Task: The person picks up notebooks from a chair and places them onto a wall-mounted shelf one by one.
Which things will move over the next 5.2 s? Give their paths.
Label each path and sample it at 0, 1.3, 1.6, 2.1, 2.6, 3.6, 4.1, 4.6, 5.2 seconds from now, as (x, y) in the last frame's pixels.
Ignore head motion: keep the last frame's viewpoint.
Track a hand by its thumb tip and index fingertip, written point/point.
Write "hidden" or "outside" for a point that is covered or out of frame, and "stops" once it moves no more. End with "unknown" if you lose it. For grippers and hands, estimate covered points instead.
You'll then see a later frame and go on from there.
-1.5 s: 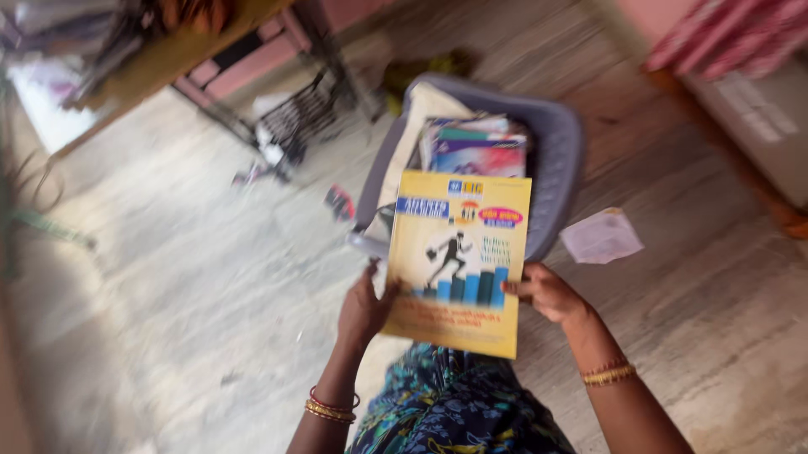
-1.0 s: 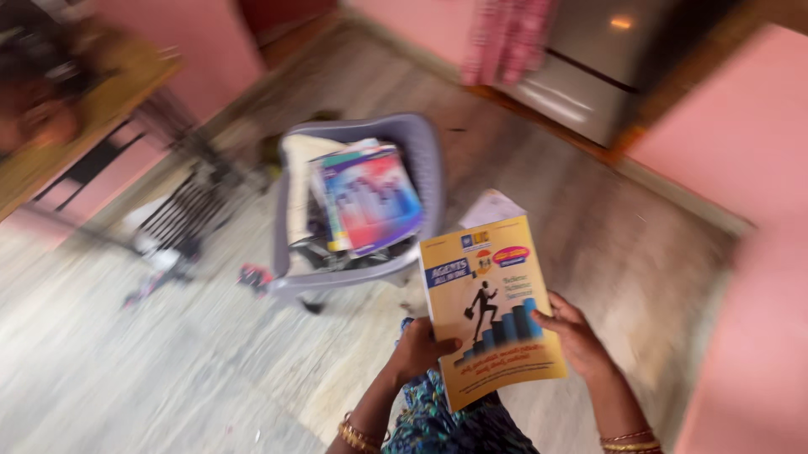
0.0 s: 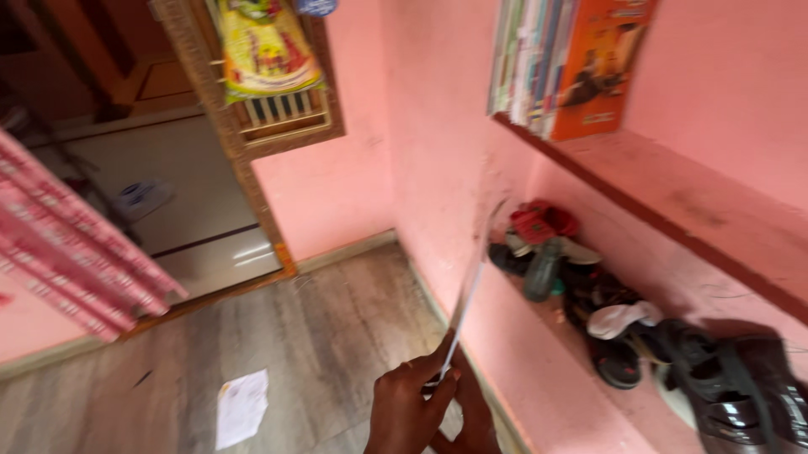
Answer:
yellow LIC booklet: (470, 296) outside (605, 11) (598, 28) (597, 34) (593, 104) stops
left hand: (455, 374)/(453, 331) (569, 86)/(569, 54) (567, 101)/(572, 61) (560, 106)/(555, 77) (551, 121)/(544, 92) (459, 293)/(432, 259) outside/(266, 443) outside outside
right hand: (419, 398)/(459, 336) (562, 98)/(601, 33) (573, 124)/(601, 75) (556, 127)/(594, 91) (560, 129)/(594, 93) (463, 275)/(454, 251) (304, 453)/(285, 425) outside outside

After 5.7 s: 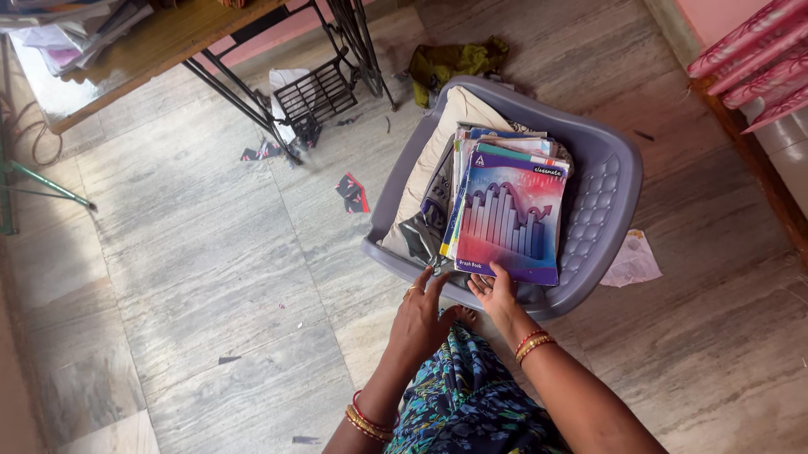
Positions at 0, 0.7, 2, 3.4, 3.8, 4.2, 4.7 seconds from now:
purple Classmate graph notebook: (511, 216) (465, 390) outside hidden hidden hidden hidden
left hand: (457, 311)/(445, 274) (403, 369)/(425, 365) outside unknown
right hand: (492, 260)/(484, 263) (491, 393)/(486, 388) outside unknown

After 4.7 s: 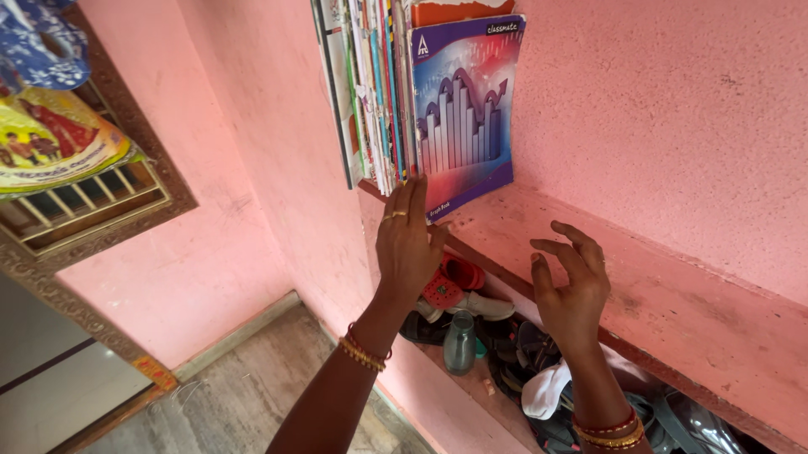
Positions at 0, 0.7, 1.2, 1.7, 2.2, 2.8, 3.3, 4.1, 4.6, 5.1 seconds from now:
left hand: (445, 226)/(420, 179) (456, 259)/(413, 199) (442, 452)/(384, 403) outside unknown
right hand: (540, 258)/(538, 243) (538, 266)/(535, 253) (473, 370)/(467, 362) outside outside outside outside outside outside outside

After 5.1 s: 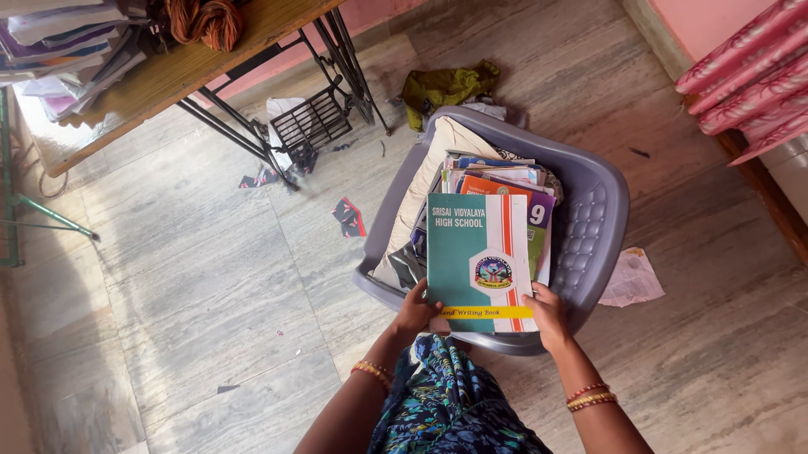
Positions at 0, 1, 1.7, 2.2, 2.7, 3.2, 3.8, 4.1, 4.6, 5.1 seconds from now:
teal school handwriting book: (480, 262) (483, 411) outside outside outside hidden hidden hidden hidden hidden
left hand: (442, 302)/(440, 276) (396, 402)/(422, 404) outside outside outside unknown
right hand: (522, 296)/(519, 284) outside/(562, 440) outside outside outside unknown

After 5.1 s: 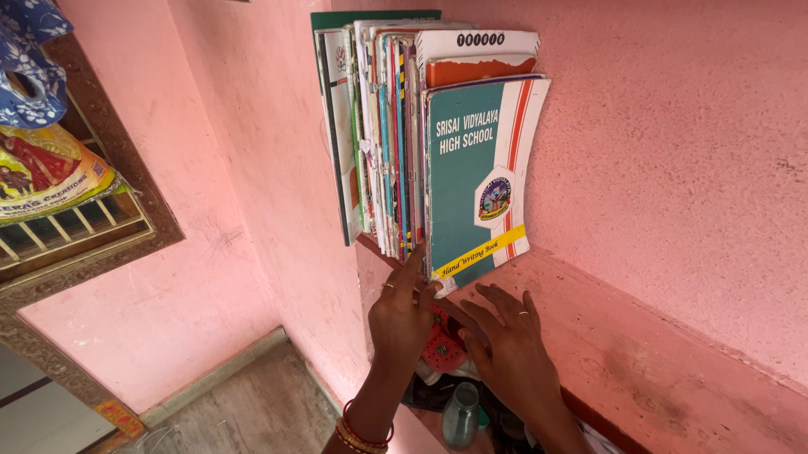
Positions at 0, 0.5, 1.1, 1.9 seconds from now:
left hand: (431, 284)/(419, 246) (439, 254)/(407, 216) (465, 259)/(409, 199) (425, 230)/(388, 204)
right hand: (467, 335)/(466, 304) (459, 339)/(460, 306) (461, 339)/(461, 309) (451, 367)/(441, 331)

